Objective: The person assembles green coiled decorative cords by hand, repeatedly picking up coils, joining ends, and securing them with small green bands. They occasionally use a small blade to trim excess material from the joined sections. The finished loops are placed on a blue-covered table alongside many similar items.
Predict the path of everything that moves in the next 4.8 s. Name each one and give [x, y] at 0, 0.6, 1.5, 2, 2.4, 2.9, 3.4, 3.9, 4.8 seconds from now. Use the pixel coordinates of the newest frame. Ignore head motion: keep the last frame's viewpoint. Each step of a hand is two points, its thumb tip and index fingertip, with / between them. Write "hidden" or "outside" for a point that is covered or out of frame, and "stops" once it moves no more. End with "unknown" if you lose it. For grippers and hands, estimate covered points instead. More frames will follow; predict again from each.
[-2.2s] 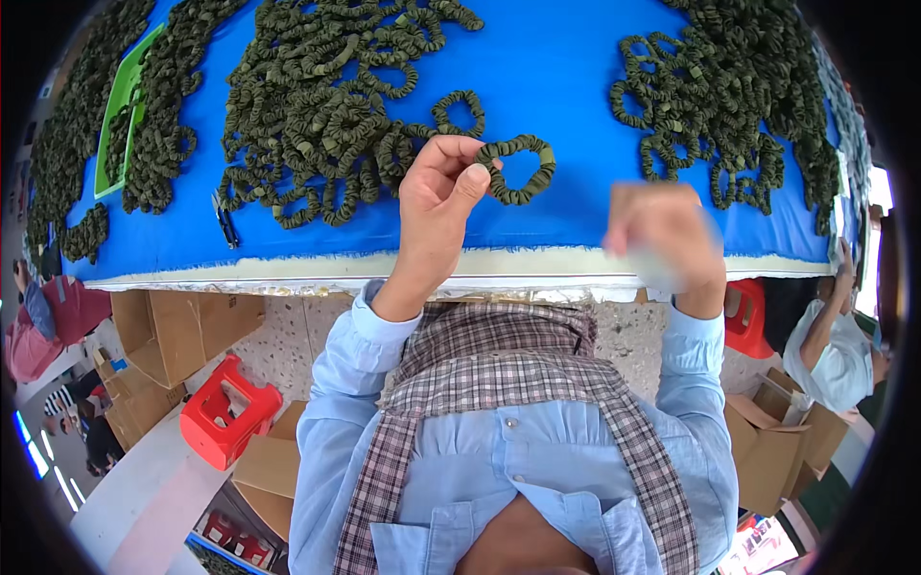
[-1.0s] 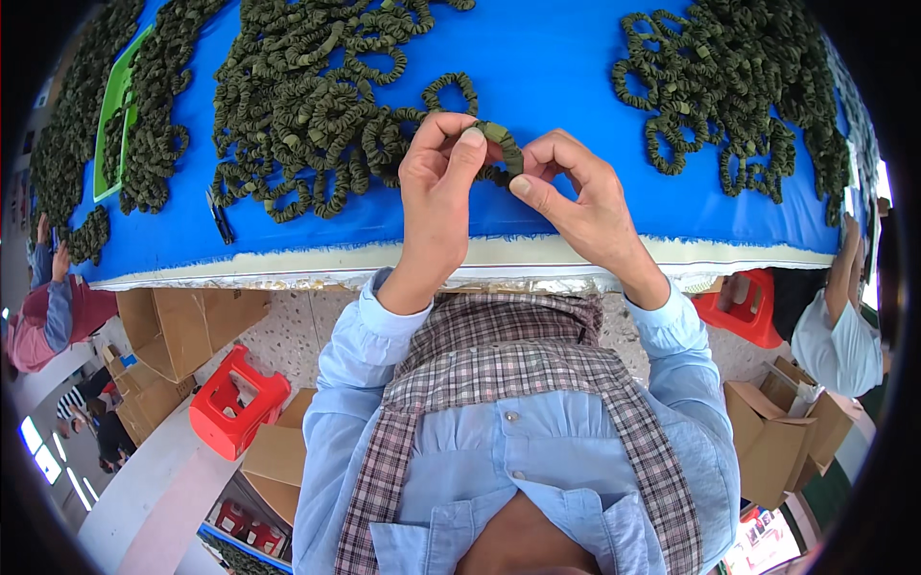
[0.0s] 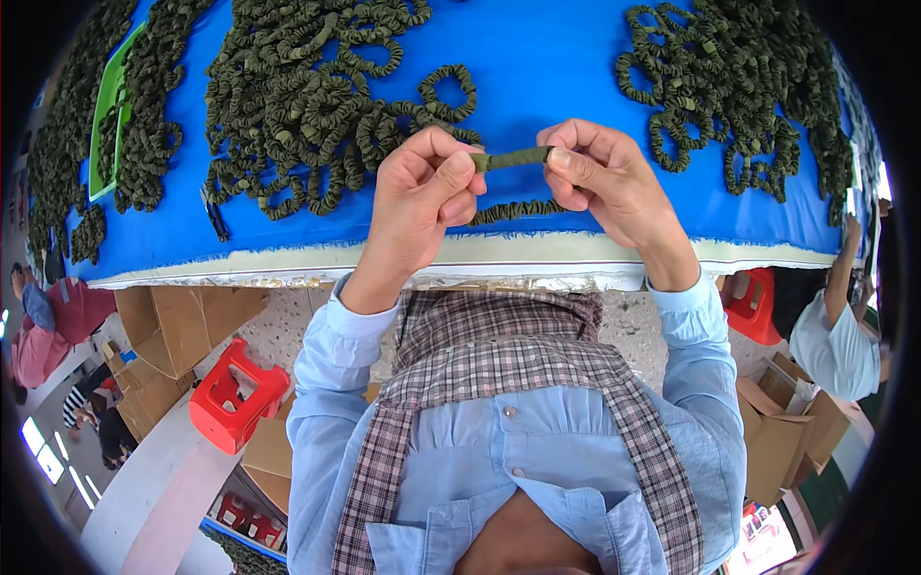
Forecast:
green coiled cord loop: [514, 183] [523, 187] [507, 194] [507, 184] [503, 185] [497, 183] [495, 176] [489, 175] [494, 170]
left hand: [464, 153]/[471, 158] [494, 172]/[476, 158] [481, 175]/[470, 192] [455, 163]/[455, 179] [483, 172]/[471, 184] [466, 174]/[457, 189] [455, 163]/[456, 175] [478, 159]/[473, 159] [489, 155]/[467, 148]
right hand: [557, 153]/[555, 162] [503, 194]/[500, 175] [492, 211]/[485, 165] [512, 183]/[514, 162] [508, 187]/[494, 162] [514, 188]/[505, 168] [513, 178]/[519, 157] [511, 175]/[514, 158] [498, 175]/[495, 144]

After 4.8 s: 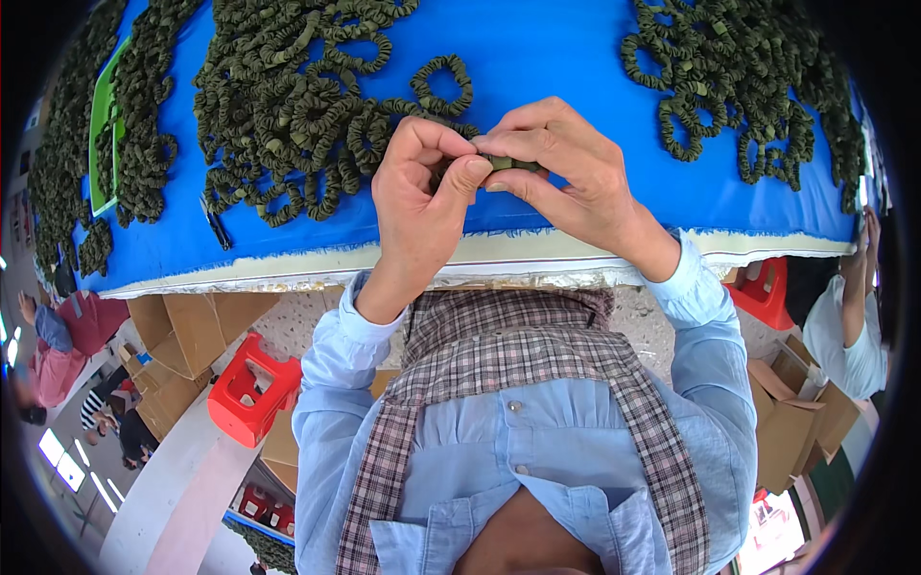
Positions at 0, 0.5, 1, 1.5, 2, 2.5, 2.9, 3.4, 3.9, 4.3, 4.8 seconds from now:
left hand: [487, 154]/[464, 147] [458, 156]/[438, 152] [475, 158]/[456, 150] [462, 150]/[452, 139] [461, 155]/[460, 143] [497, 152]/[492, 160] [487, 151]/[487, 163] [472, 147]/[473, 158] [479, 162]/[465, 164] [516, 169]/[505, 138] [493, 158]/[485, 130]
right hand: [499, 174]/[492, 143] [500, 181]/[499, 158] [504, 176]/[498, 160] [505, 163]/[489, 156] [538, 138]/[527, 103] [528, 147]/[518, 112] [506, 165]/[511, 164] [518, 149]/[502, 147] [542, 136]/[531, 118] [540, 132]/[532, 110] [523, 155]/[512, 125]

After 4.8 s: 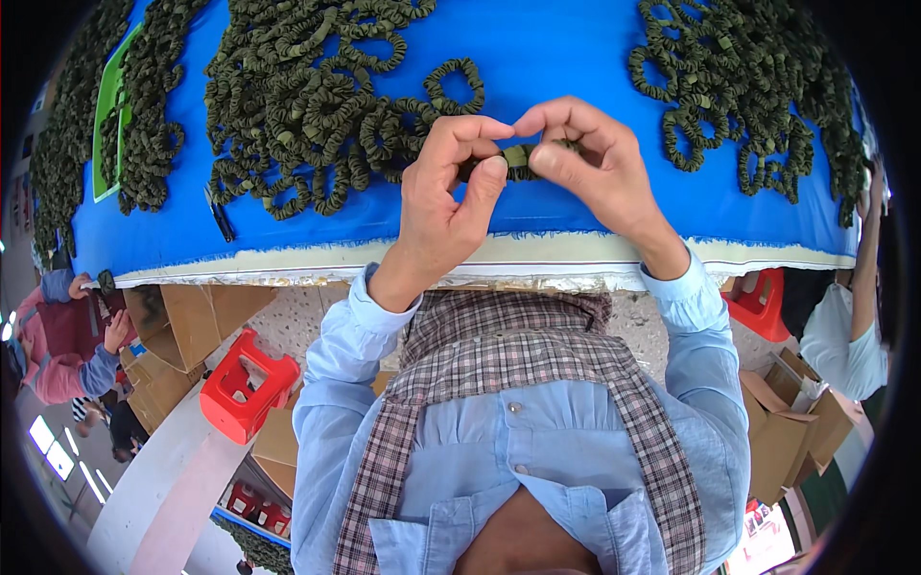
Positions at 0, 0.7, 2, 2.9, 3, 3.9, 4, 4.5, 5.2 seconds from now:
green coiled cord loop: [517, 162] [526, 168] [523, 147] [653, 111] stops
green coiled cord loop: [455, 88] [455, 88] [455, 88] [479, 93] [477, 122] [490, 153] [493, 150] [516, 176] [507, 215]
left hand: [504, 160]/[497, 132] [496, 165]/[490, 136] [496, 151]/[492, 126] [454, 151]/[454, 121] [445, 130]/[438, 92] [473, 144]/[472, 123] [466, 145]/[468, 124] [513, 176]/[489, 138] [446, 180]/[466, 182]
right hand: [533, 159]/[523, 129] [517, 186]/[526, 156] [531, 150]/[525, 122] [523, 125]/[505, 107] [528, 148]/[509, 130] [526, 276]/[535, 266] [556, 339]/[563, 323] [532, 187]/[545, 162] [576, 177]/[576, 181]

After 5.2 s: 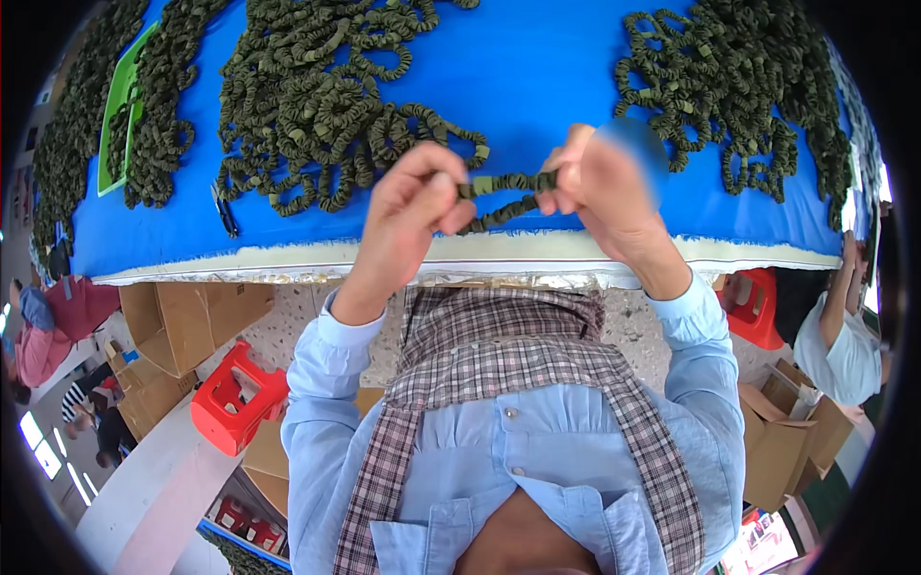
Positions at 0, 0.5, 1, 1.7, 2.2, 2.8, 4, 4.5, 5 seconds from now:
green coiled cord loop: [505, 198] [493, 191] [509, 176] [516, 164] [512, 170] [497, 176] [497, 174] [492, 169] [502, 171]
left hand: [450, 172]/[467, 178] [414, 153]/[418, 182] [495, 154]/[502, 153] [455, 173]/[454, 167] [499, 164]/[486, 135] [461, 155]/[459, 141] [448, 165]/[457, 147] [422, 149]/[422, 174] [499, 160]/[485, 163]
right hand: [567, 169]/[567, 175] [572, 147]/[563, 131] [518, 154]/[513, 144] [565, 126]/[562, 115] [509, 182]/[496, 134] [522, 151]/[503, 141] [513, 173]/[513, 160] [518, 174]/[521, 158] [508, 182]/[503, 134]

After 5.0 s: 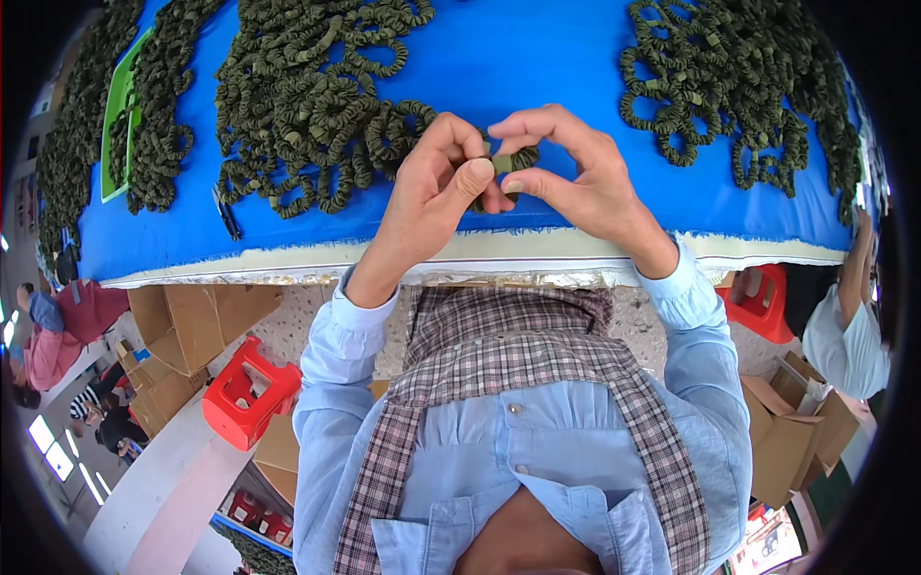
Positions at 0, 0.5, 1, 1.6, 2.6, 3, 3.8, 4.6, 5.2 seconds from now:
green coiled cord loop: [499, 171] [505, 176] [511, 171] [502, 176] [532, 143] [564, 165] [504, 140] [510, 143] [506, 151]
left hand: [497, 159]/[483, 161] [453, 163]/[440, 164] [455, 160]/[439, 159] [441, 149]/[446, 172] [462, 129]/[468, 154] [541, 135]/[532, 136] [455, 103]/[467, 111] [469, 108]/[482, 113] [445, 125]/[435, 121]
right hand: [507, 181]/[500, 131] [538, 143]/[520, 136] [514, 172]/[512, 161] [534, 127]/[515, 118] [554, 136]/[559, 128] [561, 142]/[565, 137] [542, 131]/[526, 88] [531, 134]/[511, 110] [574, 111]/[560, 96]

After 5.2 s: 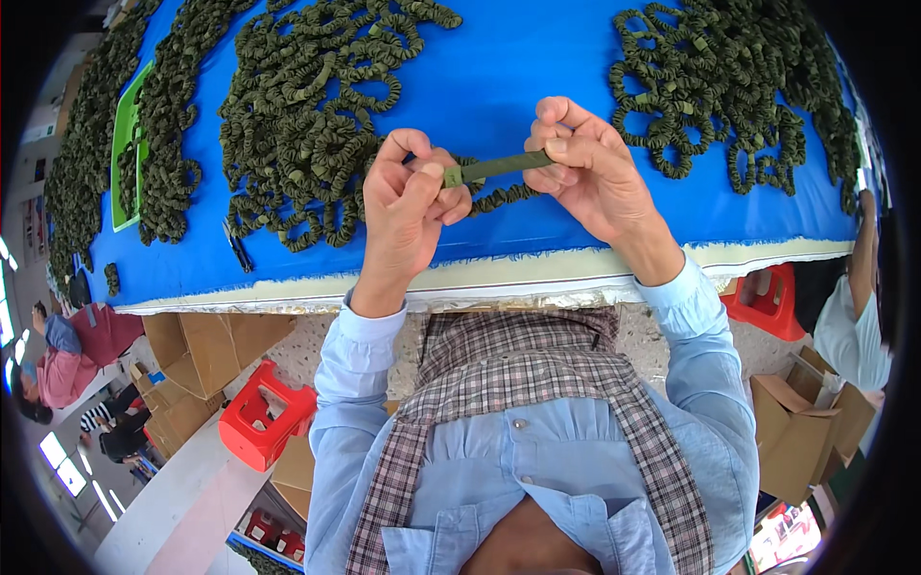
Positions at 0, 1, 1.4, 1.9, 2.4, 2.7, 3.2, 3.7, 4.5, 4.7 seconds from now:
green coiled cord loop: [498, 183] [510, 183] [500, 182] [514, 182] [505, 185] [512, 180] [518, 182] [517, 182] [507, 180] [508, 181]
left hand: [438, 161]/[428, 158] [456, 159]/[447, 152] [494, 180]/[484, 184] [483, 169]/[481, 185] [484, 172]/[487, 182] [478, 161]/[481, 184] [483, 158]/[488, 178] [485, 170]/[489, 175] [495, 164]/[497, 172] [486, 161]/[495, 171]
right hand: [560, 139]/[547, 124] [511, 185]/[513, 179] [528, 155]/[521, 140] [505, 193]/[504, 162] [520, 159]/[516, 141] [501, 202]/[498, 168] [506, 180]/[500, 166] [510, 178]/[501, 140] [529, 142]/[519, 126] [530, 142]/[523, 126]

